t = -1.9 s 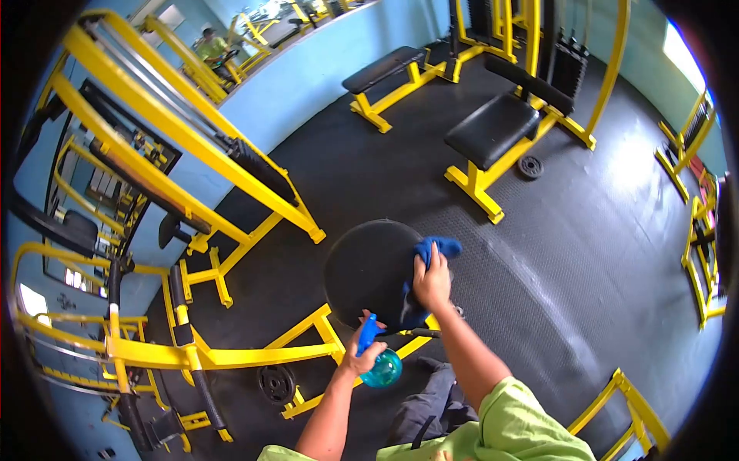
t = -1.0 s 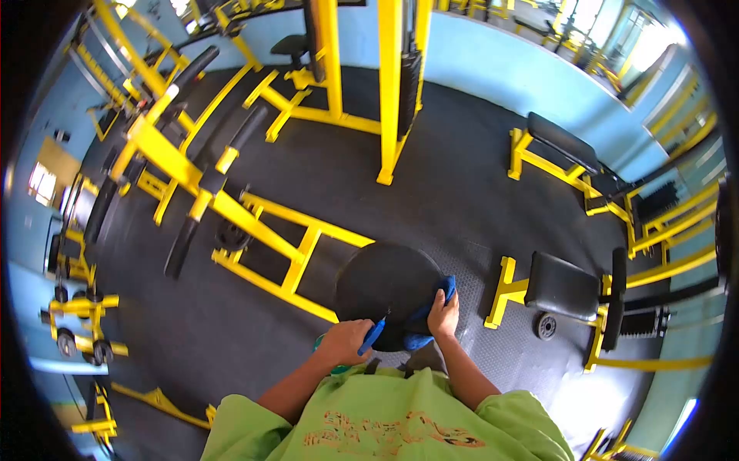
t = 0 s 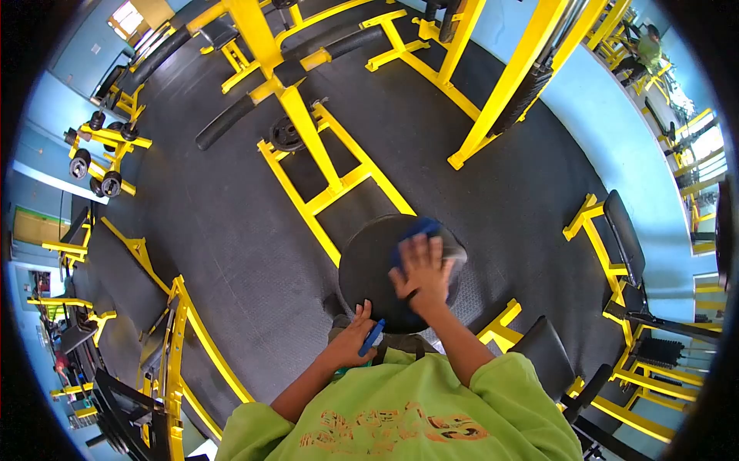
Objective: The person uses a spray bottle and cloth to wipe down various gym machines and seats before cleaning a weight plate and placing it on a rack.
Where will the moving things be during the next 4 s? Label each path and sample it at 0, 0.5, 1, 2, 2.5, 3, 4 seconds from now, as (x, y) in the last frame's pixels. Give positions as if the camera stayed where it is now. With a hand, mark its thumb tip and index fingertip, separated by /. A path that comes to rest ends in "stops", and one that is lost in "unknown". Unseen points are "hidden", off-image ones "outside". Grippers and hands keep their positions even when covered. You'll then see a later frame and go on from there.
teal spray bottle with blue trigger: (360, 349) (356, 348) (336, 334) (334, 329) (325, 346) (346, 346) (322, 331)
blue and grey cloth: (427, 248) (444, 266) (397, 235) (378, 227) (410, 241) (407, 300) (337, 353)
left hand: (373, 351)/(373, 326) (367, 349)/(369, 324) (349, 332)/(356, 305) (344, 330)/(352, 300) (334, 347)/(340, 318) (359, 345)/(367, 322) (333, 336)/(360, 303)
right hand: (398, 278)/(407, 252) (442, 265)/(459, 250) (386, 242)/(395, 223) (355, 255)/(363, 231) (376, 282)/(384, 253) (402, 330)/(396, 305) (339, 353)/(339, 335)

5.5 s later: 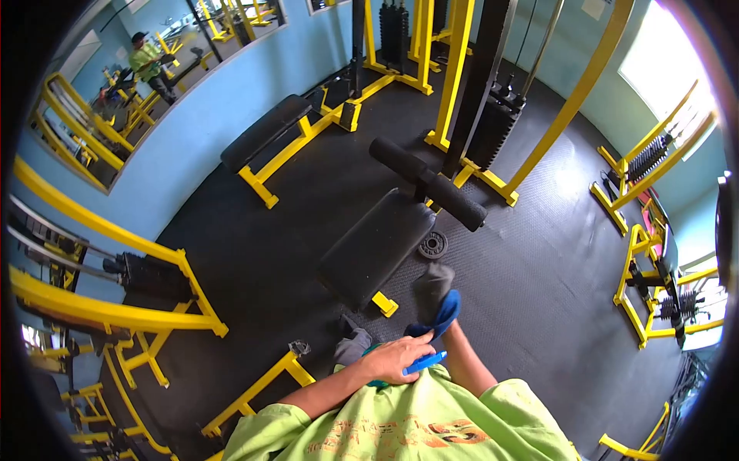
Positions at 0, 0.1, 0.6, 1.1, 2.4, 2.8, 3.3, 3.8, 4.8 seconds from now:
teal spray bottle with blue trigger: (406, 370) (391, 347) (371, 281) (374, 267) (348, 282) (333, 306) (314, 316) (348, 326) (361, 309)
blue and grey cloth: (435, 300) (447, 281) (424, 272) (413, 221) (377, 208) (355, 229) (324, 261) (338, 284) (367, 279)
left hand: (416, 373)/(433, 349) (402, 351)/(418, 325) (380, 272)/(376, 265) (381, 263)/(379, 253) (350, 277)/(345, 271) (336, 301)/(331, 295) (317, 312)/(313, 305) (350, 325)/(348, 318) (363, 304)/(356, 293)
right hand: (438, 290)/(435, 284) (440, 274)/(441, 268) (426, 259)/(426, 257) (407, 222)/(422, 216) (351, 219)/(366, 215) (333, 242)/(346, 240) (309, 276)/(313, 270) (338, 303)/(329, 289) (358, 289)/(354, 276)

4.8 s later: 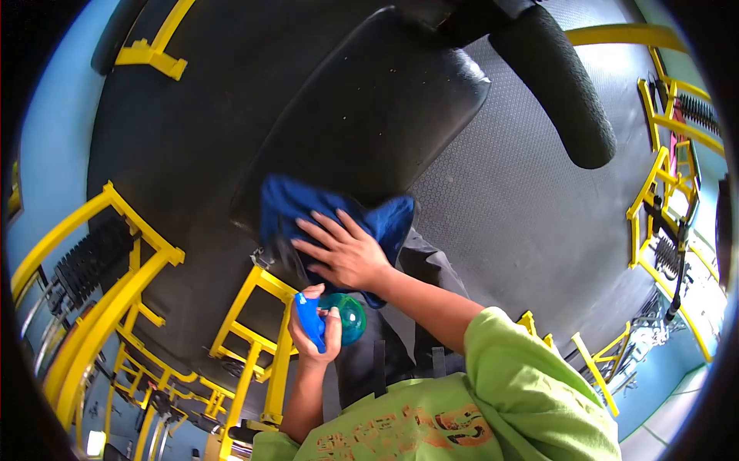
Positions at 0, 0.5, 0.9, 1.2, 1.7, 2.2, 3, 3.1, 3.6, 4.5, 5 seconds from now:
teal spray bottle with blue trigger: (333, 319) (347, 317) (338, 325) (347, 330) (297, 306) (312, 208) (302, 212) stops
blue and grey cloth: (335, 230) (353, 210) (416, 157) (471, 95) (319, 281) (410, 271) (384, 200) (396, 251) (429, 308) (591, 203) (528, 217)
left hand: (335, 313)/(318, 292) (357, 313)/(350, 288) (349, 322)/(344, 295) (355, 327)/(346, 303) (299, 304)/(266, 273) (333, 216)/(290, 177) (370, 298)/(351, 262) (370, 288)/(380, 258) (433, 320)/(419, 332) (636, 259)/(637, 233) (469, 119)/(449, 100)
right hand: (321, 258)/(308, 231) (331, 244)/(356, 209) (414, 154)/(453, 148) (466, 108)/(478, 97) (301, 299)/(315, 292) (401, 296)/(394, 285) (391, 252)/(393, 243) (405, 298)/(405, 288) (456, 319)/(456, 307) (600, 199)/(586, 194) (545, 232)/(525, 231)

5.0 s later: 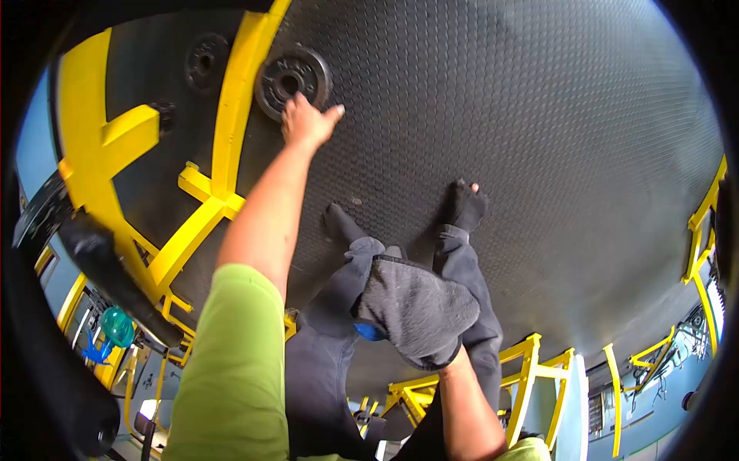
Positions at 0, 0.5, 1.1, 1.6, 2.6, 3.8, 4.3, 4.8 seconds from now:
blue and grey cloth: (416, 309) (398, 301) (412, 406) outside outside outside outside hidden
small black weight plate: (292, 84) (296, 81) (317, 345) outside hidden outside outside hidden
left hand: (339, 113)/(297, 95) (331, 105)/(292, 91) (309, 337)/(337, 318) outside unknown
right hand: (424, 355)/(405, 332) (387, 348)/(381, 323) (390, 439)/(385, 405) outside outside outside outside outside

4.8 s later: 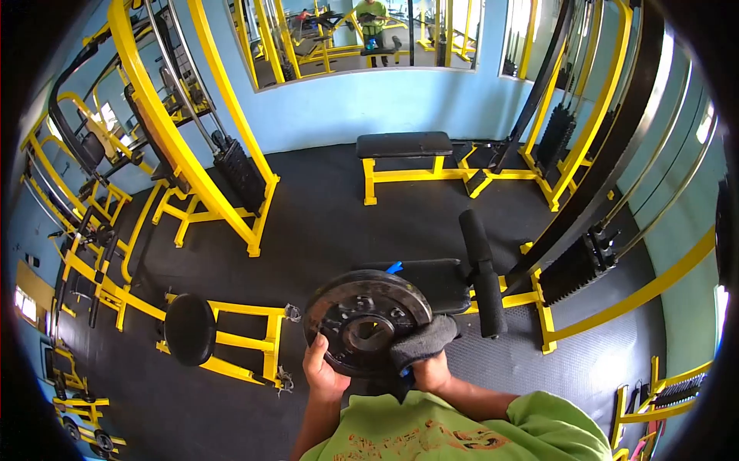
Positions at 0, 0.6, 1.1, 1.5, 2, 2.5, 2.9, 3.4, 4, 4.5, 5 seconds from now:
blue and grey cloth: (423, 343) (351, 352) (340, 370) (371, 396) (389, 361) (417, 361) (420, 369) (391, 385) (433, 282) stops
small black weight plate: (367, 325) (324, 383) (308, 375) (325, 377) (350, 389) (354, 370) (378, 368) (360, 380) (388, 344) (396, 322) (341, 365)
left hand: (319, 337)/(331, 313) (303, 375)/(319, 358) (314, 357)/(330, 341) (309, 370)/(323, 353) (312, 385)/(317, 363) (269, 342)/(324, 326) (362, 369)/(366, 363) (365, 393)/(351, 390) (384, 360)/(375, 353) (397, 335)/(384, 333) (331, 373)/(325, 383)
right hand: (402, 359)/(398, 344) (351, 371)/(338, 360) (347, 386)/(335, 368) (379, 426)/(364, 403) (362, 389)/(354, 363) (389, 370)/(382, 361) (401, 365)/(401, 364) (382, 381)/(392, 382) (427, 290)/(437, 282) (407, 320)/(408, 334) (335, 330)/(339, 348)

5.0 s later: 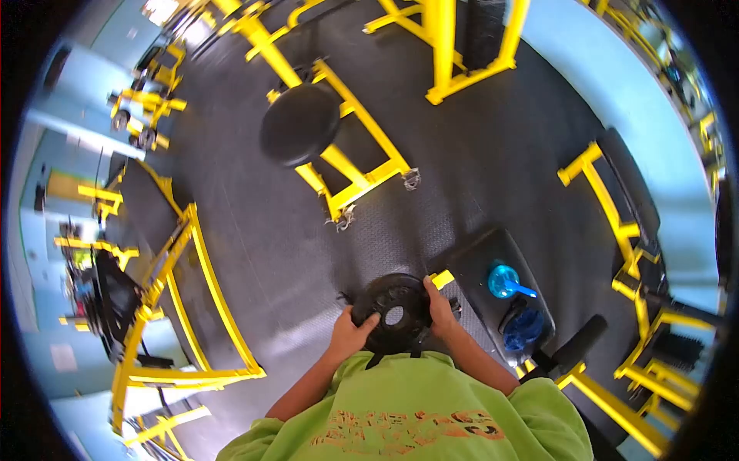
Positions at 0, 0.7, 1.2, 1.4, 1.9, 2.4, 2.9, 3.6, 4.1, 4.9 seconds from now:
small black weight plate: (394, 313) (213, 275) (170, 202) (162, 179) (153, 138) (153, 108) (150, 91) (153, 68) (148, 67) (141, 78)
left hand: (378, 319)/(364, 313) (199, 281)/(205, 288) (162, 208)/(167, 218) (154, 184)/(159, 193) (148, 140)/(151, 145) (147, 110)/(149, 116) (146, 93)/(148, 97) (149, 71)/(150, 76) (144, 69)/(143, 75) (140, 77)/(137, 80)
right hand: (427, 280)/(411, 290) (213, 244)/(221, 254) (170, 178)/(177, 189) (164, 159)/(169, 166) (155, 121)/(159, 128) (158, 95)/(160, 100) (154, 80)/(155, 84) (156, 60)/(157, 64) (150, 61)/(151, 65) (141, 78)/(141, 79)

